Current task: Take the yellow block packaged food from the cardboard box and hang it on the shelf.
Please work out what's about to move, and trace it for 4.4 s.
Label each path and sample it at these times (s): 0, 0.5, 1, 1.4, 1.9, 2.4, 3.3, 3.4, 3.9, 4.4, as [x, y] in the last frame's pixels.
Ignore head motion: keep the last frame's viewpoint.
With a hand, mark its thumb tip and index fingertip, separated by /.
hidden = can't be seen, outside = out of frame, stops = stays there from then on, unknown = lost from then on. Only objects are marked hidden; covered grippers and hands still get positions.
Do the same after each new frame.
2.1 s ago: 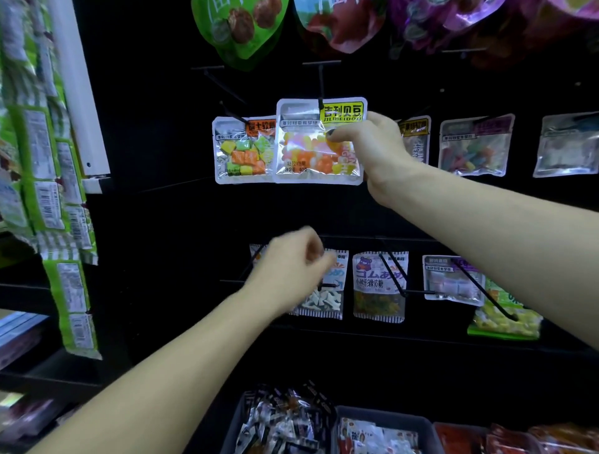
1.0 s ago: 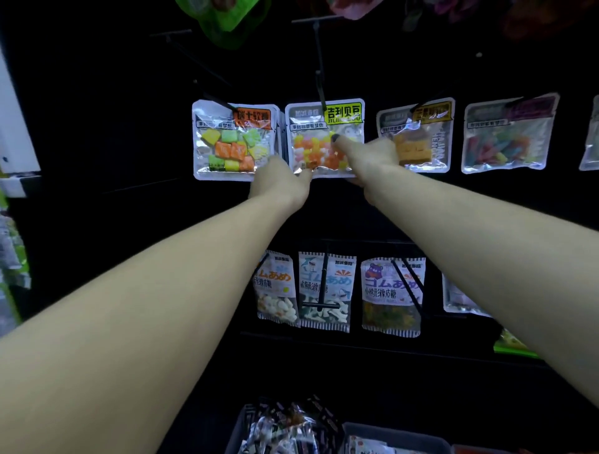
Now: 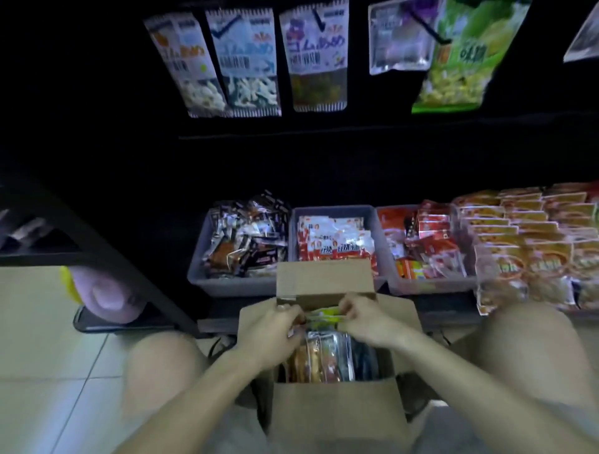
left hand: [303, 329]/[303, 322] [292, 361]/[295, 340] [298, 363]/[299, 344] [292, 361]/[297, 350] [261, 337]/[263, 318] [264, 345]/[274, 325] [269, 342]/[272, 337] stops
right hand: [337, 327]/[338, 317] [332, 363]/[342, 336] [326, 363]/[341, 348] [333, 356]/[344, 334] [292, 350]/[311, 344] [290, 366]/[318, 337] [288, 356]/[317, 334] [293, 356]/[314, 336] [286, 351]/[299, 349] [298, 347]/[306, 341]

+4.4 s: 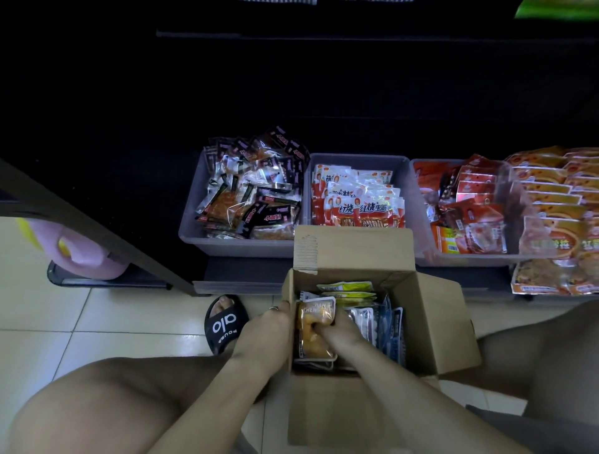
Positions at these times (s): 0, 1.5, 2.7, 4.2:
yellow block candy packet: [316, 329] [456, 219] hidden hidden
left hand: [277, 324]/[284, 316] [441, 177]/[414, 170] unknown
right hand: [312, 324]/[320, 317] [476, 223]/[433, 210] unknown

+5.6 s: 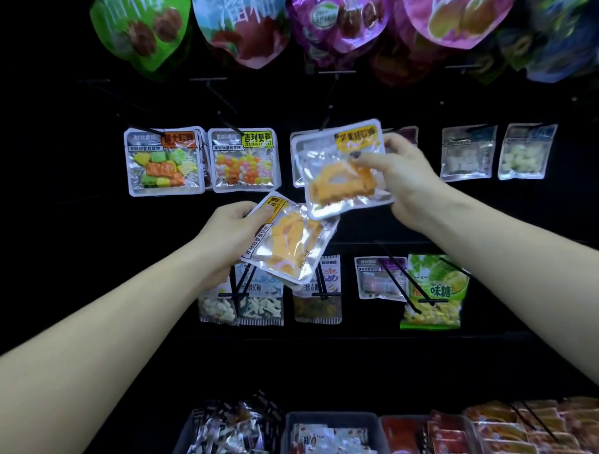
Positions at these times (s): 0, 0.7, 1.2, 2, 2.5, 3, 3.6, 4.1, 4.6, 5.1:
yellow block candy packet: [343, 169] [332, 146] [327, 149] [320, 155] [320, 155] hidden hidden hidden hidden hidden
yellow block candy packet: [288, 239] [294, 237] [297, 237] [302, 238] [319, 203] [332, 140] [329, 141] [325, 154] [320, 157] [326, 131]
yellow block candy packet: hidden hidden hidden hidden [293, 247] [278, 220] [277, 223] [282, 224] [285, 223] [306, 178]
right hand: [347, 162]/[359, 152] [339, 139]/[349, 132] unknown

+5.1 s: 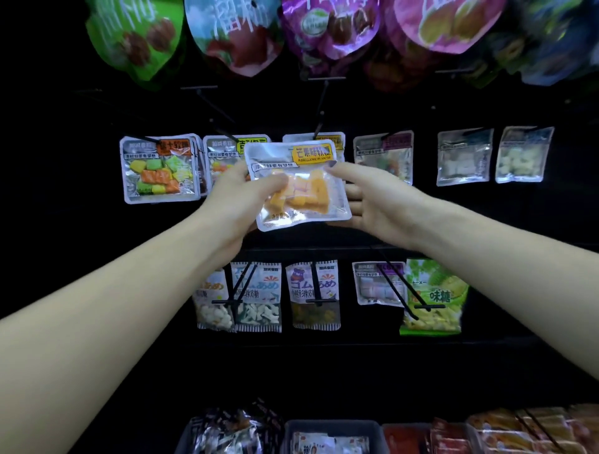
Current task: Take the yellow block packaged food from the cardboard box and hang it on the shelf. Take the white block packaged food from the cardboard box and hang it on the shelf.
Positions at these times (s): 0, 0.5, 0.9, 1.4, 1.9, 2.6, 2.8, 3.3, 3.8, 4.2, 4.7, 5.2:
yellow block candy packet: [298, 183] [323, 148] [320, 147] [322, 156] [315, 162] stops
left hand: [284, 179]/[284, 175] [303, 153]/[301, 149] [301, 150]/[293, 148] [304, 157]/[291, 158] [292, 168]/[282, 171] [289, 226]/[289, 231] [299, 333]/[309, 331] outside outside outside outside outside
right hand: [325, 169]/[315, 181] [344, 149]/[344, 145] [338, 149]/[337, 150] [335, 158]/[335, 158] [327, 160]/[338, 170] [337, 227]/[356, 220] [340, 329]/[344, 315] outside outside outside outside outside

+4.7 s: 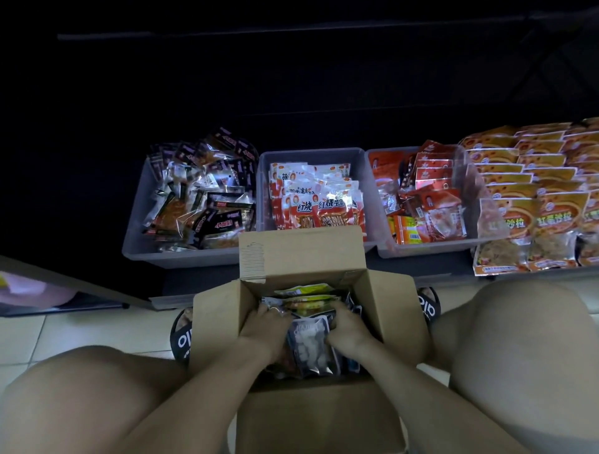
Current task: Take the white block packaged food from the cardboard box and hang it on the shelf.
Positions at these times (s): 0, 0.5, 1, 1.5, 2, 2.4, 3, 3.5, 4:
colorful gummy worm packet with purple label: [284, 356] [274, 372] [280, 363] [287, 355] [295, 367] [327, 393] [422, 315] outside hidden
white block candy packet with blue label: [314, 344] [307, 350] [309, 346] [310, 342] [321, 336] [346, 295] [421, 141] outside hidden
left hand: [280, 340]/[289, 311] [240, 354]/[274, 339] [250, 362]/[263, 357] [291, 344]/[291, 328] [295, 352]/[292, 354] [339, 324]/[331, 339] [416, 181]/[352, 203] outside/[448, 105] unknown
right hand: [331, 333]/[327, 304] [331, 358]/[320, 350] [334, 350]/[325, 330] [315, 341]/[310, 323] [329, 345]/[327, 340] [354, 328]/[331, 297] [410, 251]/[444, 170] [534, 134]/[516, 105] unknown

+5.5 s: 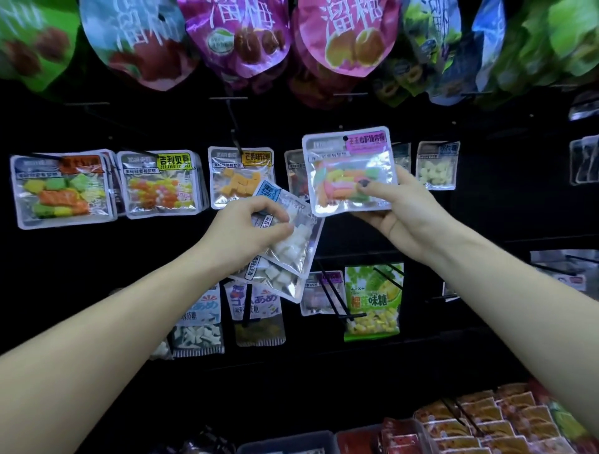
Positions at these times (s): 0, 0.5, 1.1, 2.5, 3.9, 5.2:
colorful gummy worm packet with purple label: [350, 171] [344, 161] [324, 170] [319, 171] stops
white block candy packet with blue label: [290, 227] [295, 222] [291, 232] [346, 235] [458, 153] [391, 168]
white block candy packet with blue label: [274, 275] [279, 267] [277, 275] [324, 289] [380, 248] [354, 242]
left hand: [296, 226]/[290, 226] [300, 216]/[292, 215] [295, 229]/[290, 228] [347, 233]/[323, 192] [398, 230]/[373, 210] [356, 228]/[347, 222]
right hand: [358, 189]/[356, 168] [351, 177]/[349, 159] [328, 181]/[332, 176] [357, 244]/[354, 235] [465, 160]/[464, 153] [401, 185]/[416, 198]

